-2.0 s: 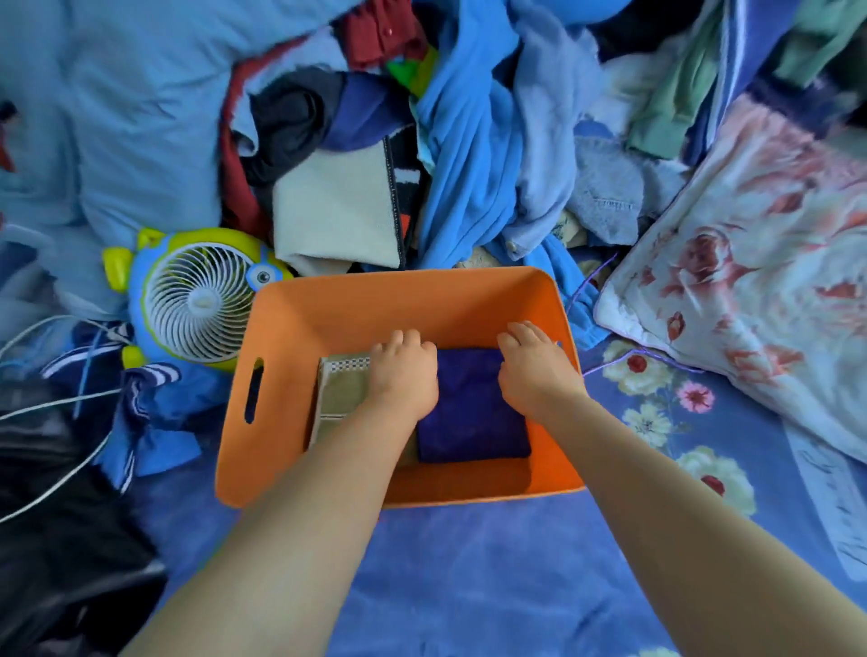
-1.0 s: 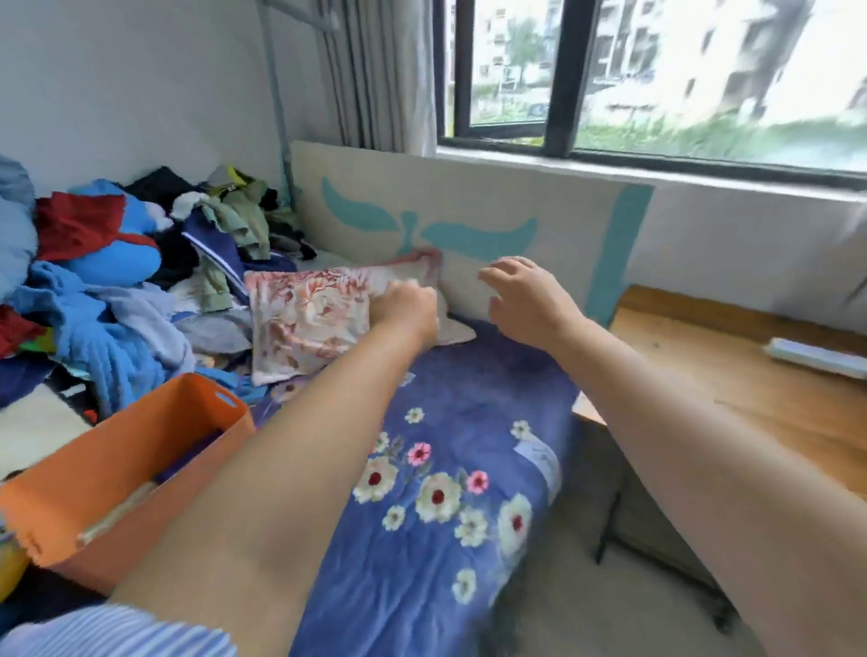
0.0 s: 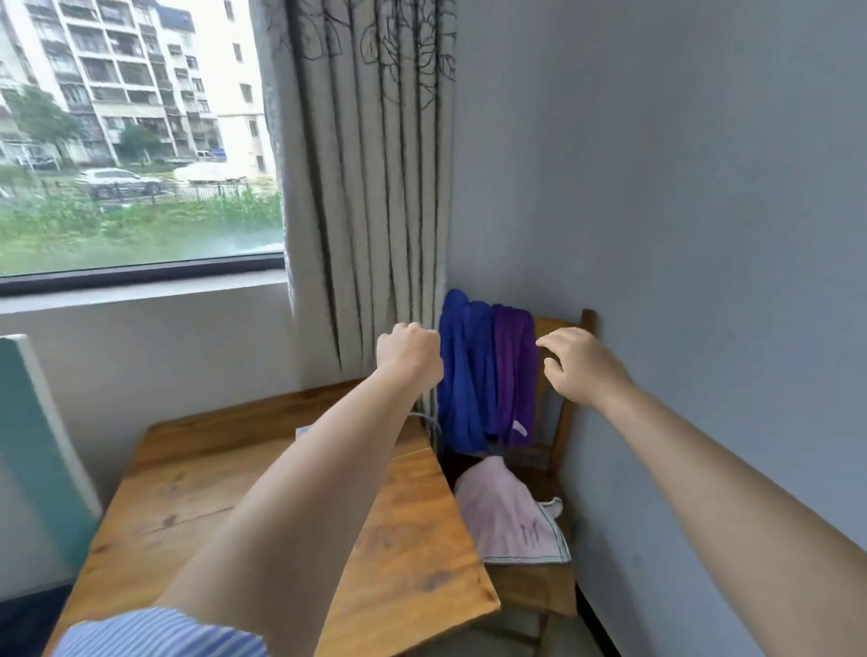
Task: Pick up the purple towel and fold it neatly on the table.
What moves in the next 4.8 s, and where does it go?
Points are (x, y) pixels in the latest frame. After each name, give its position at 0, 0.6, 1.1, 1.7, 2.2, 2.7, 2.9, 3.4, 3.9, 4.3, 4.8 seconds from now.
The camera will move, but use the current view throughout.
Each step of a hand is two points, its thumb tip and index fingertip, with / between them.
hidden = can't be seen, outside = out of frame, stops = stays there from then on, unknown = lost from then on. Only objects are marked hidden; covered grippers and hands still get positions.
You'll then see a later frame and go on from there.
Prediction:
purple towel: (513, 373) (513, 373) (513, 373) (515, 357) (524, 329) (408, 377) (309, 453) (206, 508) (168, 374) (208, 527) (226, 587)
left hand: (425, 352)/(426, 347) (489, 298)/(488, 302) (503, 311)/(498, 317) (494, 308)/(496, 307) (483, 281)/(493, 281) (318, 325)/(316, 333) (193, 397)/(192, 409) (46, 446)/(55, 451) (43, 368)/(49, 371) (78, 569)/(81, 567) outside
right hand: (550, 357)/(537, 341) (560, 302)/(556, 311) (527, 314)/(529, 320) (521, 311)/(521, 318) (556, 286)/(556, 286) (436, 303)/(443, 303) (363, 349)/(370, 348) (261, 372)/(259, 369) (219, 315)/(222, 318) (283, 504)/(291, 508) (297, 574)/(304, 578)

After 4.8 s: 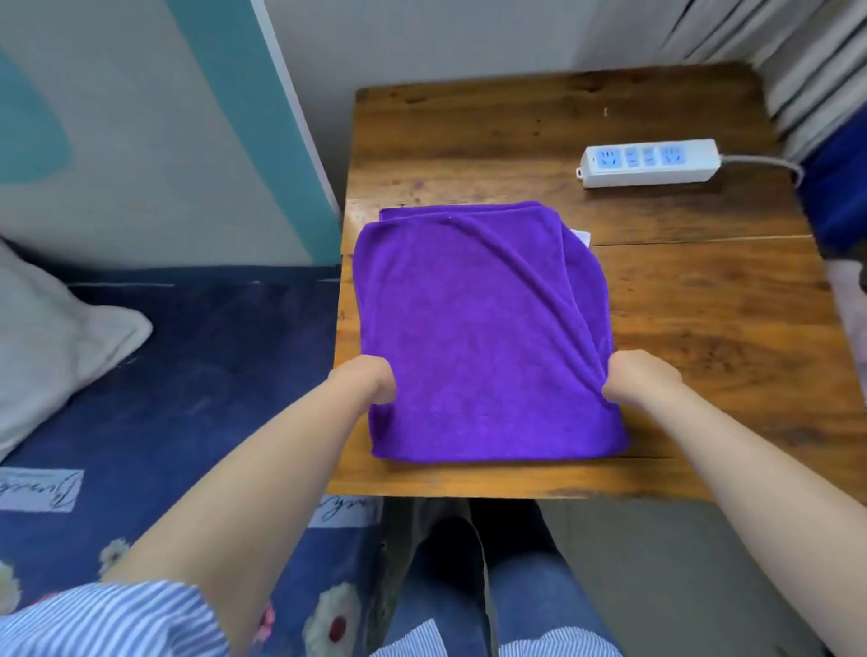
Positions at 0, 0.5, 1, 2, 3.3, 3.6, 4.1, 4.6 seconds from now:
left hand: (382, 387)/(375, 400) (386, 248)/(386, 245) (404, 219)/(404, 223) (407, 224)/(403, 226) (384, 211)/(378, 218) (380, 231)/(377, 236) (395, 207)/(394, 214) (371, 205)/(367, 201)
right hand: (622, 379)/(616, 378) (546, 225)/(532, 217) (531, 223)/(524, 221) (537, 224)/(534, 225) (585, 203)/(584, 206) (569, 210)/(578, 210) (575, 212)/(574, 219) (586, 209)/(592, 204)

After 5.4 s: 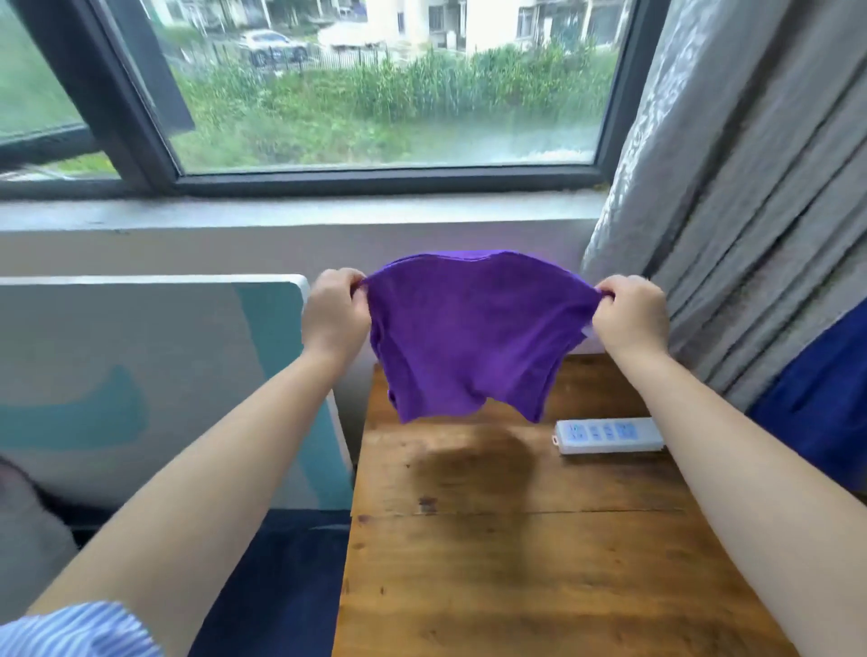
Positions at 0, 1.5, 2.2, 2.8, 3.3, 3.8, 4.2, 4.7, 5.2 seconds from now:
purple towel: (477, 332) (475, 483) (484, 621) (487, 649) (486, 653) (487, 656) (493, 642) (490, 644) (489, 650)
left hand: (359, 290)/(365, 288) (342, 525)/(349, 522) outside outside (376, 526)/(368, 544) (401, 530)/(405, 549) (409, 549)/(412, 548) (395, 533)/(397, 522) (384, 532)/(384, 527)
right hand: (608, 302)/(593, 289) (601, 499)/(598, 501) outside outside (518, 527)/(515, 517) (505, 526)/(499, 503) (515, 537)/(505, 513) (510, 532)/(503, 512) (516, 539)/(508, 518)

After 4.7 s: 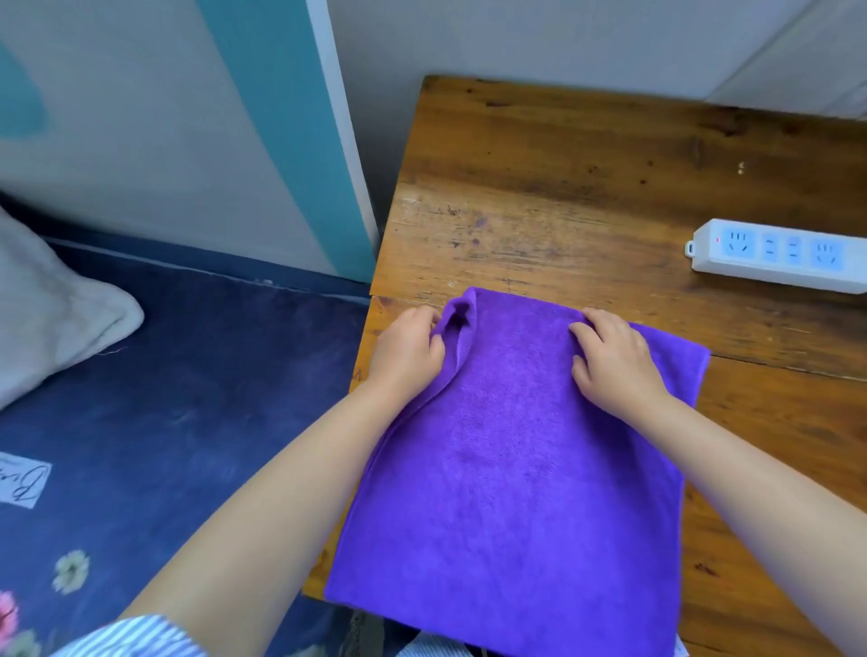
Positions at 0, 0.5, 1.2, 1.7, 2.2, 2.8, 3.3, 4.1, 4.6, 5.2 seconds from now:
purple towel: (526, 467) (522, 470) (525, 468) (527, 468) (514, 473) (515, 463) (525, 439) (543, 434) (536, 433) (526, 436)
left hand: (430, 329)/(434, 316) (415, 324)/(414, 316) (382, 286)/(391, 294) (409, 284)/(409, 286) (429, 287)/(429, 271) (417, 294)/(426, 274) (406, 251)/(405, 244) (357, 423)/(362, 422) (368, 485)/(375, 471) (405, 483)/(415, 464)
right hand: (586, 358)/(582, 331) (591, 368)/(587, 340) (587, 366)/(586, 342) (585, 364)/(584, 344) (706, 347)/(721, 328) (703, 336)/(704, 313) (721, 301)/(708, 292) (778, 539)/(765, 519) (743, 609)/(737, 604) (652, 565)/(640, 551)

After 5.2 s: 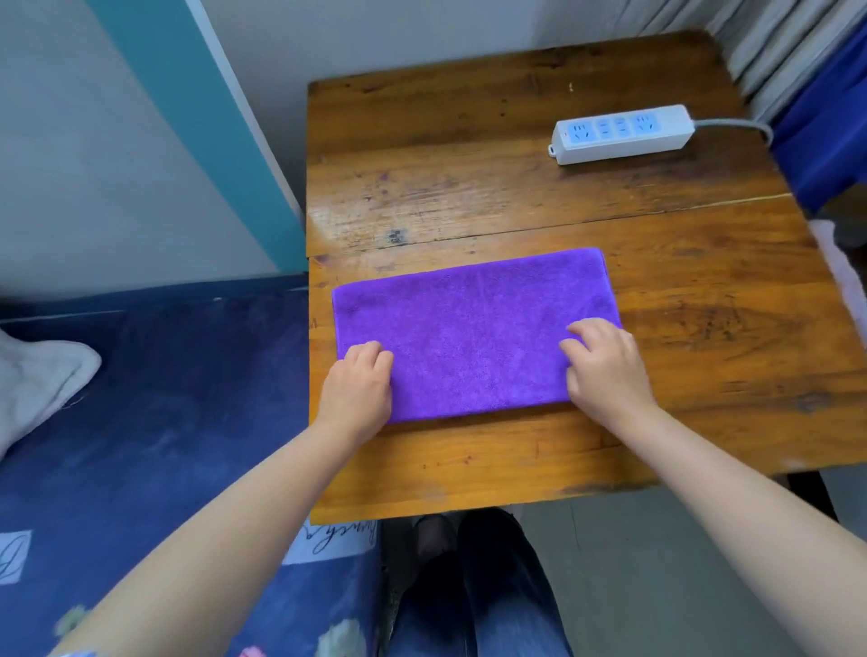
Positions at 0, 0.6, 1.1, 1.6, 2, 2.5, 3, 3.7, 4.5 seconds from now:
purple towel: (474, 336) (482, 347) (482, 347) (473, 345) (502, 356) (540, 326) (516, 351) (512, 360) (516, 359)
left hand: (376, 387)/(381, 371) (375, 302)/(350, 276) (400, 296)/(378, 263) (543, 275)/(534, 258) (591, 248)/(594, 249) (549, 191)/(584, 193) (438, 298)/(459, 309) (381, 356)/(407, 352) (437, 346)/(432, 354)
right hand: (586, 369)/(578, 368) (488, 295)/(480, 264) (598, 295)/(616, 267) (611, 372)/(622, 373) (652, 346)/(654, 341) (689, 274)/(689, 264) (568, 406)/(565, 395) (523, 455)/(509, 452) (524, 444)/(522, 455)

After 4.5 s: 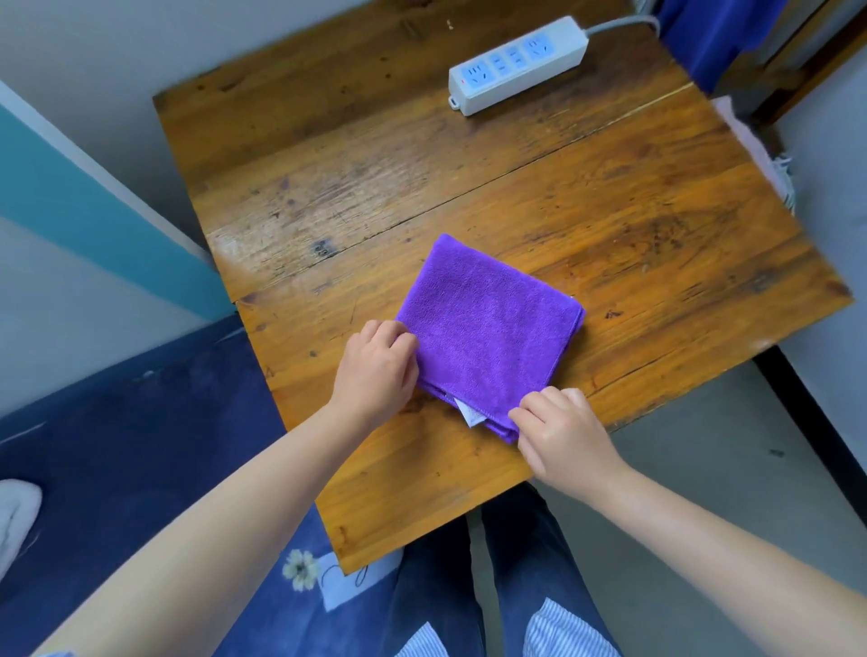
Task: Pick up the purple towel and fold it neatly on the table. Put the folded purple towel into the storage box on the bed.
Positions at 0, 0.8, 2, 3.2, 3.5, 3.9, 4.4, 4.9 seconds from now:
purple towel: (488, 335) (477, 342) outside hidden outside outside outside outside
left hand: (409, 358)/(405, 364) (402, 342)/(381, 339) outside unknown
right hand: (527, 424)/(528, 433) (513, 287)/(497, 251) outside unknown

